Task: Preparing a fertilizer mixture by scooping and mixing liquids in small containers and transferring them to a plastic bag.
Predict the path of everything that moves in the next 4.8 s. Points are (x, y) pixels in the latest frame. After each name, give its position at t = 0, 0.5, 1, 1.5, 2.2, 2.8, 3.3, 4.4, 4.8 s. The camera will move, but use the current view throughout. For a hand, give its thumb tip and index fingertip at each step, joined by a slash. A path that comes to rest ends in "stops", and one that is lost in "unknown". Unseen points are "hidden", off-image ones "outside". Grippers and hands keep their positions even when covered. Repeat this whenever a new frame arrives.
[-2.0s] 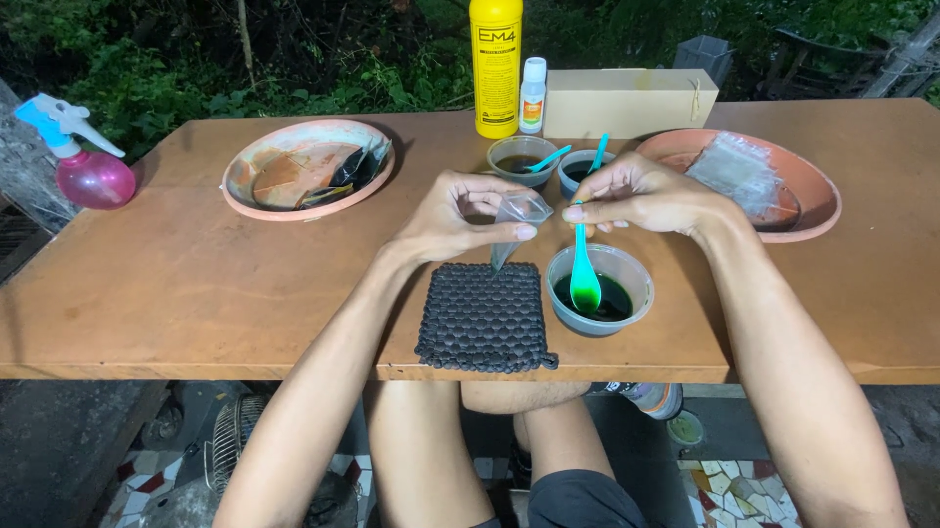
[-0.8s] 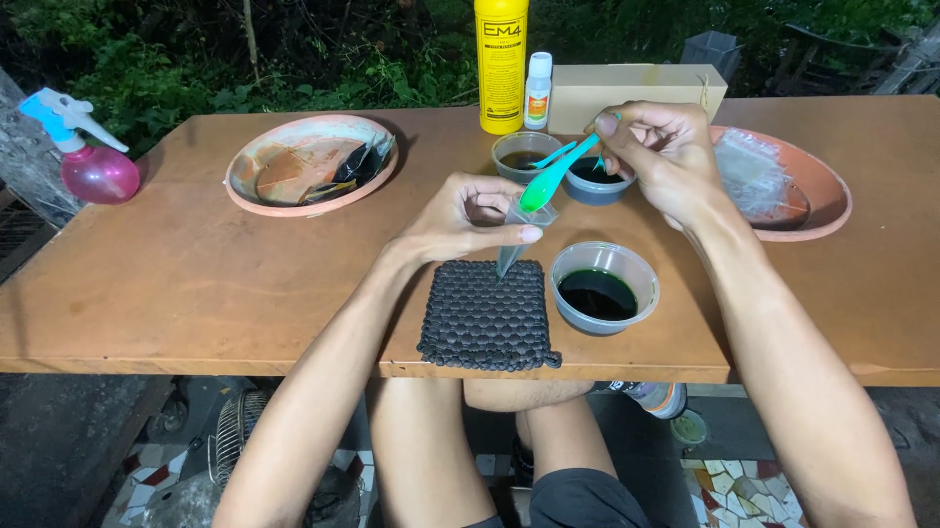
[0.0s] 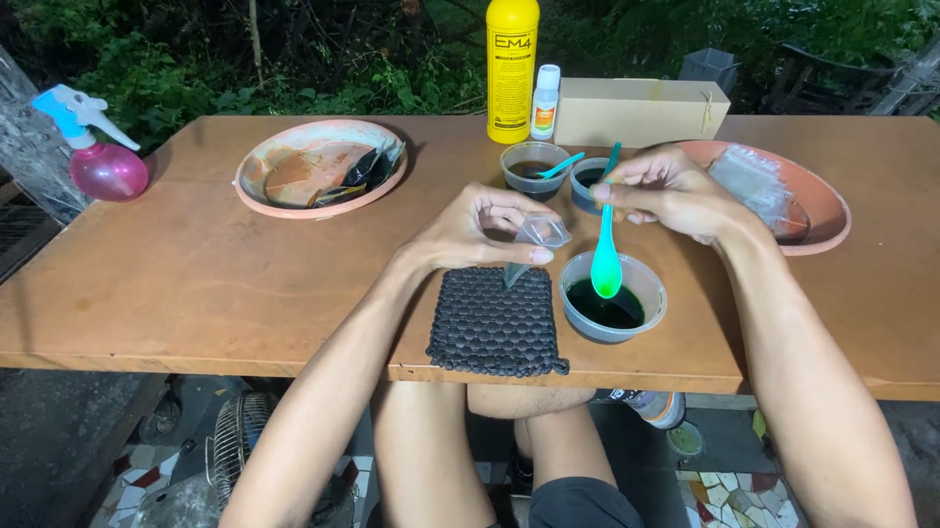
teal plastic spoon: (607, 255) (604, 284) (606, 289) (594, 267) (597, 248) (599, 187) (561, 194) (606, 223) (594, 244)
clear plastic bowl of green liquid: (613, 296) (613, 296) (613, 296) (602, 280) stops
left hand: (544, 265)/(559, 219) (546, 262)/(558, 215) (544, 260)/(558, 215) (544, 259)/(558, 213) (540, 260)/(555, 212) (548, 258)/(559, 216) (547, 250)/(556, 212) (541, 240)/(542, 228) (548, 254)/(556, 215)
right hand: (599, 194)/(597, 208) (593, 256)/(584, 260) (601, 265)/(589, 262) (592, 242)/(590, 242) (598, 193)/(600, 208) (621, 142)/(619, 155) (599, 143)/(595, 149) (609, 161)/(615, 177) (592, 194)/(594, 200)

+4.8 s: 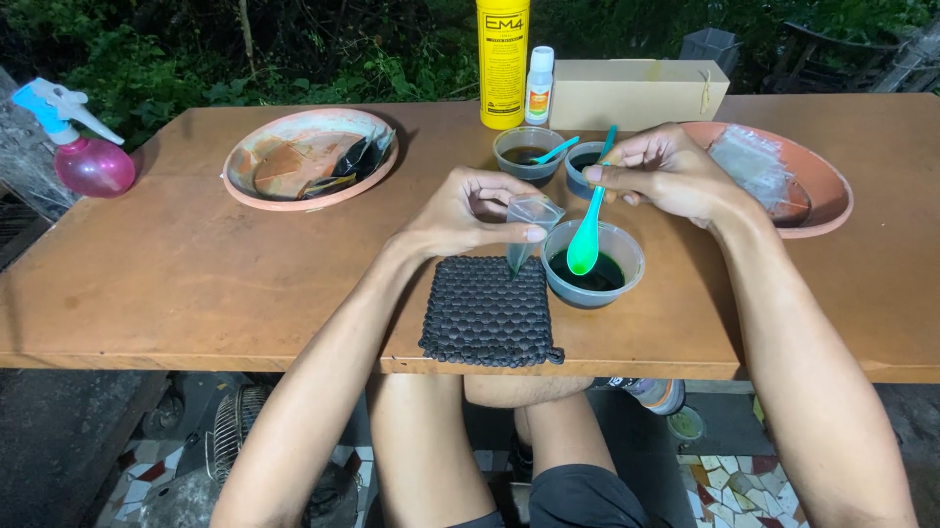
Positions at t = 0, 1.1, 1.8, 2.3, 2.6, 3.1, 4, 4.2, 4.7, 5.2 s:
teal plastic spoon: (589, 230) (599, 196) (553, 178) (599, 162) (601, 187) (584, 234) (595, 214) (598, 194) (578, 166) (574, 164)
right hand: (587, 178)/(589, 184) (606, 143)/(600, 151) (594, 126)/(592, 134) (631, 96)/(626, 127) (613, 115)/(607, 138) (574, 176)/(574, 186) (589, 159)/(588, 170) (604, 139)/(601, 152) (612, 107)/(604, 130) (618, 96)/(608, 129)

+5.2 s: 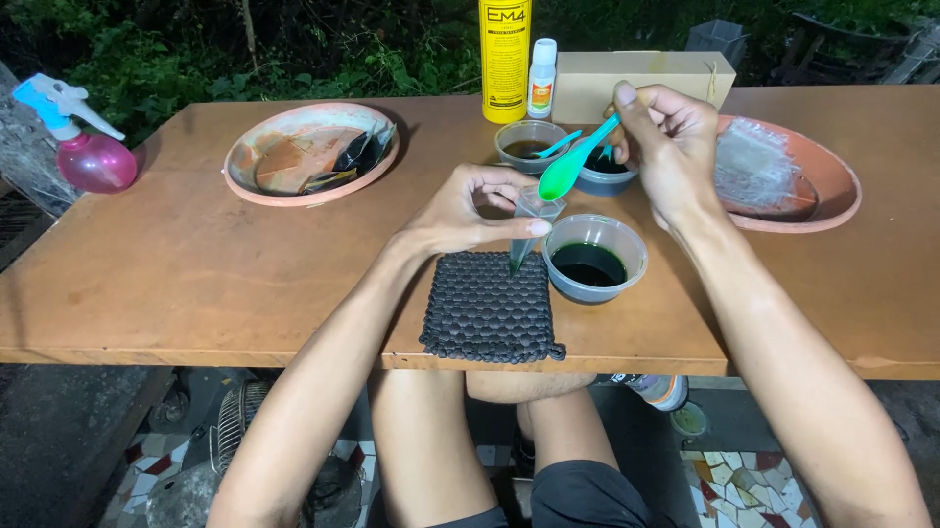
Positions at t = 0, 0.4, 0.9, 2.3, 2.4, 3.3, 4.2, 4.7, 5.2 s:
teal plastic spoon: (576, 158) (617, 158) (590, 219) (584, 236) (584, 237) (580, 240) (596, 211) (599, 157) (568, 171)
right hand: (621, 88)/(610, 123) (644, 83)/(638, 119) (576, 152)/(580, 169) (568, 179)/(573, 191) (567, 180)/(572, 192) (563, 182)/(572, 196) (583, 150)/(587, 165) (628, 94)/(620, 116) (612, 98)/(608, 135)

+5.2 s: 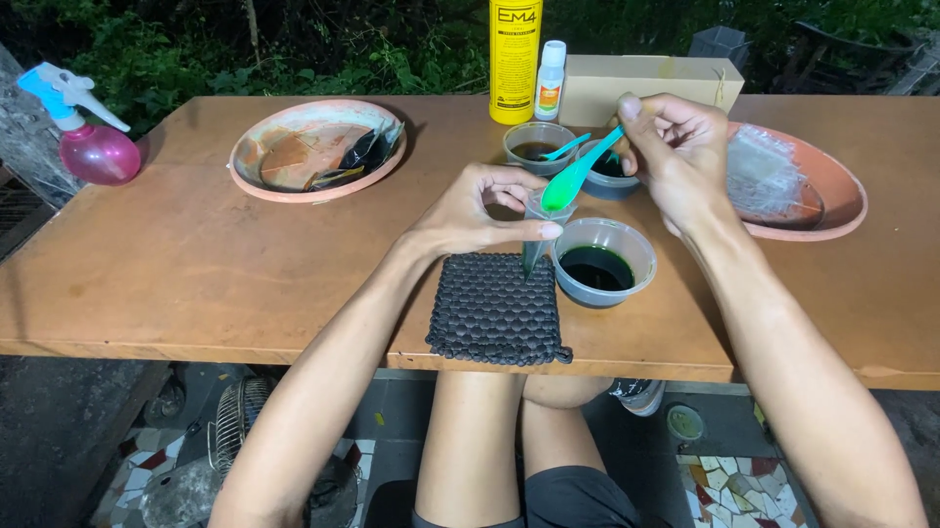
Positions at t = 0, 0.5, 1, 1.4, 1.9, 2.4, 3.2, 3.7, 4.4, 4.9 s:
teal plastic spoon: (579, 173) (622, 148) (614, 171) (594, 224) (590, 233) (589, 242) (613, 173) (569, 181) (591, 163) (614, 183)
left hand: (553, 235)/(563, 196) (550, 233)/(560, 199) (549, 224)/(550, 210) (549, 227)/(552, 209) (557, 238)/(560, 197) (556, 241)/(562, 192) (558, 244)/(564, 169) (555, 238)/(561, 168) (559, 229)/(563, 196) (557, 225)/(561, 193)
right hand: (626, 101)/(620, 137) (668, 76)/(657, 117) (638, 98)/(636, 134) (583, 160)/(586, 178) (578, 177)/(582, 186) (570, 191)/(576, 200) (626, 111)/(624, 134) (603, 116)/(598, 145) (638, 90)/(626, 130) (630, 105)/(633, 146)

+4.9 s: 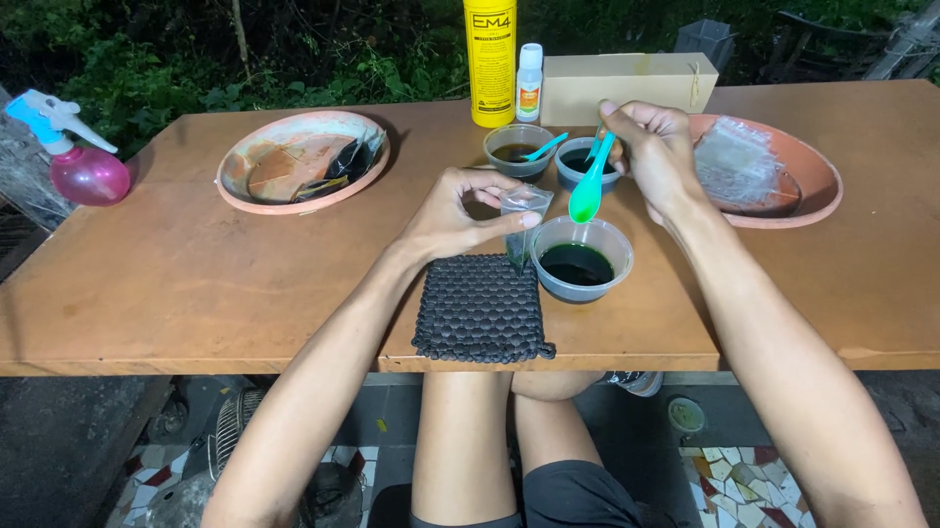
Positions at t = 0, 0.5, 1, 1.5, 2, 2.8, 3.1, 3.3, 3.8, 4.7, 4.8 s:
teal plastic spoon: (592, 180) (570, 227) (568, 240) (589, 197) (592, 156) (589, 149) (594, 169) (577, 206) (571, 231) (594, 172) (593, 165)
right hand: (603, 104)/(608, 144) (553, 162)/(554, 179) (544, 182)/(553, 200) (581, 138)/(578, 153) (625, 88)/(621, 134) (640, 77)/(628, 123) (617, 91)/(612, 131) (570, 134)/(571, 158) (555, 175)/(561, 187) (601, 112)/(600, 135) (609, 103)/(603, 127)

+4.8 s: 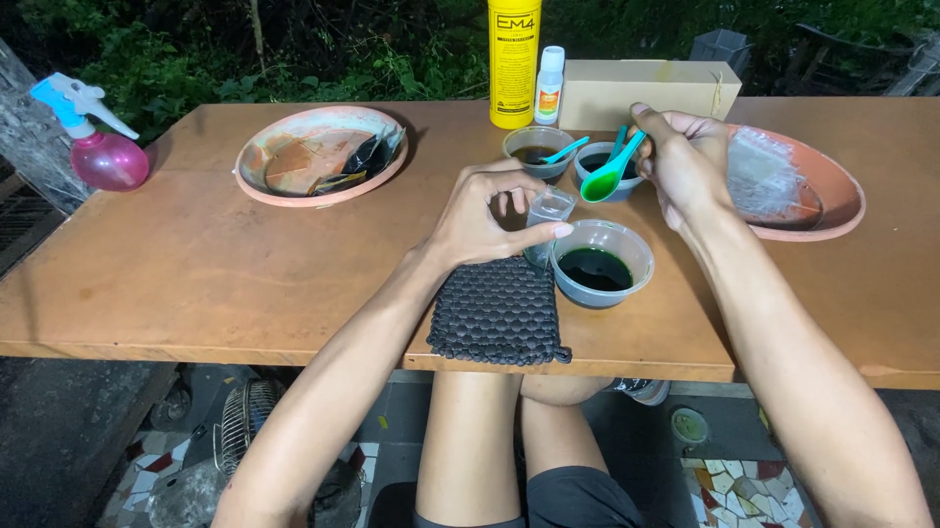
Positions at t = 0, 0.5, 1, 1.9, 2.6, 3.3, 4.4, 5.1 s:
teal plastic spoon: (614, 169) (568, 182) (620, 150) (640, 249) (628, 261) (625, 272) (637, 265) (641, 262)
right hand: (634, 107)/(627, 131) (602, 117)/(595, 138) (674, 72)/(664, 129) (695, 237)/(688, 256) (658, 259)/(671, 257) (648, 259)/(669, 261) (690, 256)/(689, 265) (699, 254)/(693, 265)

